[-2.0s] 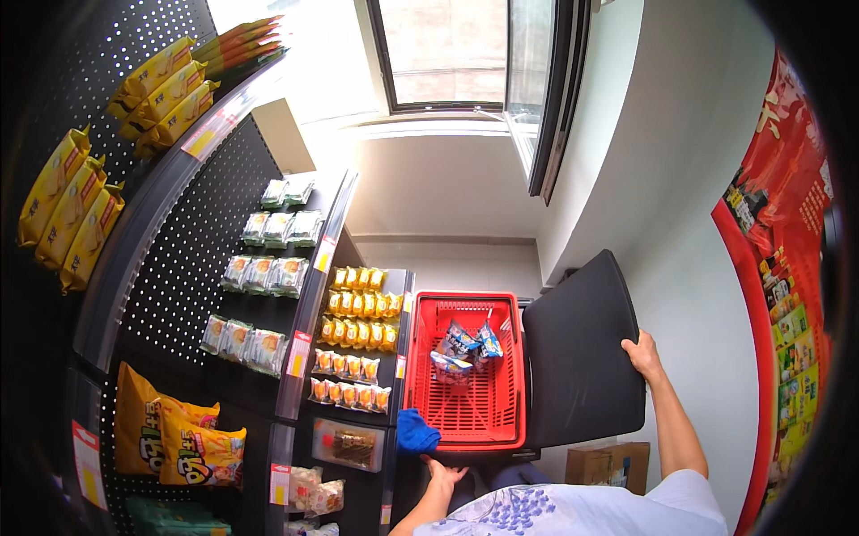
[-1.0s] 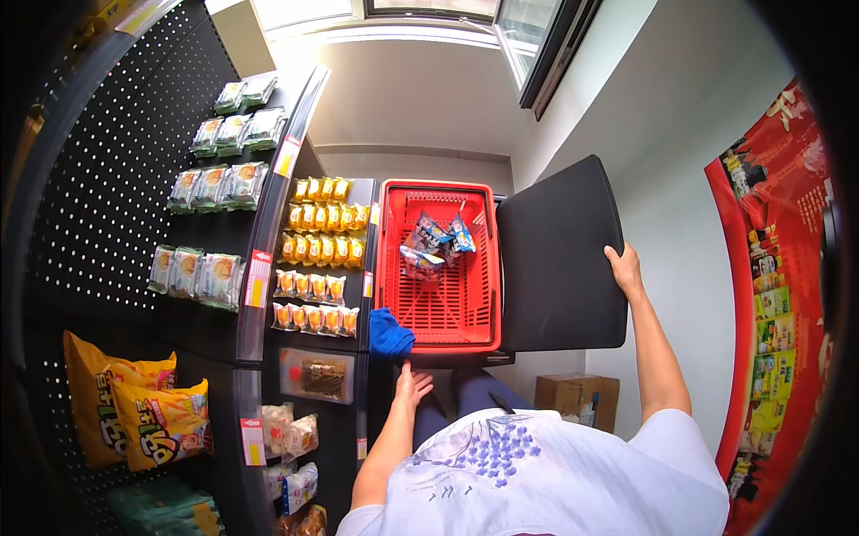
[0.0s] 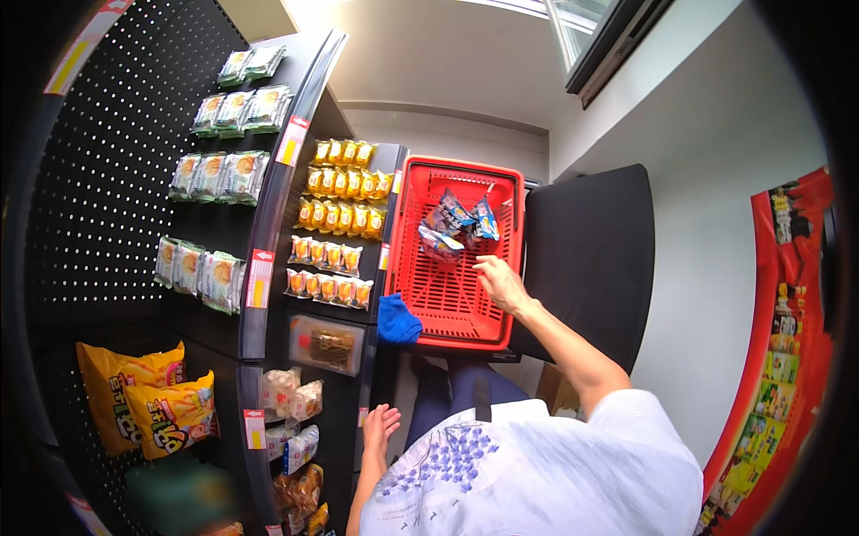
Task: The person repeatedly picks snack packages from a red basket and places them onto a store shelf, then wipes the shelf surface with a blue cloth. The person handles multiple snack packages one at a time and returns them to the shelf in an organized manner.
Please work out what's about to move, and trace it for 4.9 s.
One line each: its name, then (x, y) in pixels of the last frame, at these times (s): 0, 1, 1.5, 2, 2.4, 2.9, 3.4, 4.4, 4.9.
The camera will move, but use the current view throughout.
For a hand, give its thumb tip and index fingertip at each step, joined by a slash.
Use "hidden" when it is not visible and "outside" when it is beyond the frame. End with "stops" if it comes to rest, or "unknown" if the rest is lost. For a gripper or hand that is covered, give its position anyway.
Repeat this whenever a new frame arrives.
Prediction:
blue snack bag: (439, 243) (455, 255) (406, 302) (238, 455) hidden hidden hidden hidden hidden
left hand: (379, 404)/(387, 404) (384, 394)/(392, 391) (413, 361)/(346, 313) (288, 496)/(236, 466) unknown
right hand: (481, 277)/(478, 267) (486, 251)/(485, 246) (478, 279)/(461, 269) (271, 518)/(144, 413) unknown

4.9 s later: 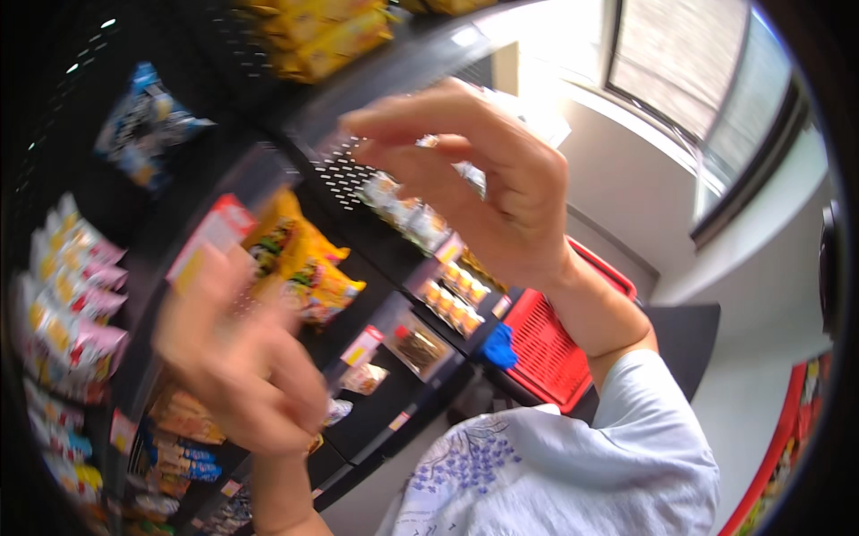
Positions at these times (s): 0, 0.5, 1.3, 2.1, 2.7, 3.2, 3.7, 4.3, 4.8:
blue snack bag: (564, 299) (564, 299) (562, 300) (554, 333) (463, 337) (222, 272) (136, 139) (153, 138) (145, 151)
left hand: (280, 318)/(267, 293) (451, 398)/(450, 391) (447, 418)/(446, 416) (493, 372)/(475, 335) (456, 373)/(430, 341) (273, 365)/(203, 312) (140, 187)/(125, 184) (154, 174)/(127, 180) (111, 185)/(74, 177)
right hand: (388, 165)/(370, 122) (589, 338)/(586, 336) (571, 310)/(573, 310) (585, 332)/(587, 327) (523, 300)/(526, 260) (307, 335)/(271, 237) (169, 152)/(182, 106) (184, 145)/(194, 103) (158, 146)/(156, 89)

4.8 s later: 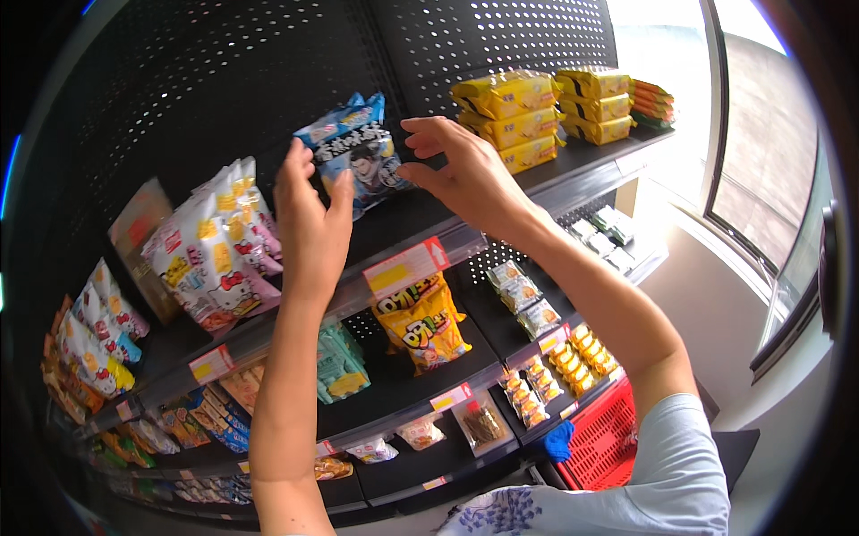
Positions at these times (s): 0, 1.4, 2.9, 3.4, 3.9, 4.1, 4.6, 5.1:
blue snack bag: hidden (639, 437) (559, 408) (468, 282) (376, 167) (373, 166) (372, 165) (356, 183)
left hand: (344, 174)/(301, 144) (492, 485)/(493, 480) (545, 431)/(531, 408) (446, 360)/(388, 303) (357, 204)/(332, 174) (361, 214)/(334, 179) (355, 209)/(331, 176) (334, 233)/(293, 193)
right hand: (405, 170)/(411, 126) (629, 450)/(639, 449) (598, 410)/(610, 363) (507, 314)/(504, 244) (395, 168)/(409, 140) (402, 181)/(410, 145) (403, 178)/(415, 145) (616, 158)/(571, 108)

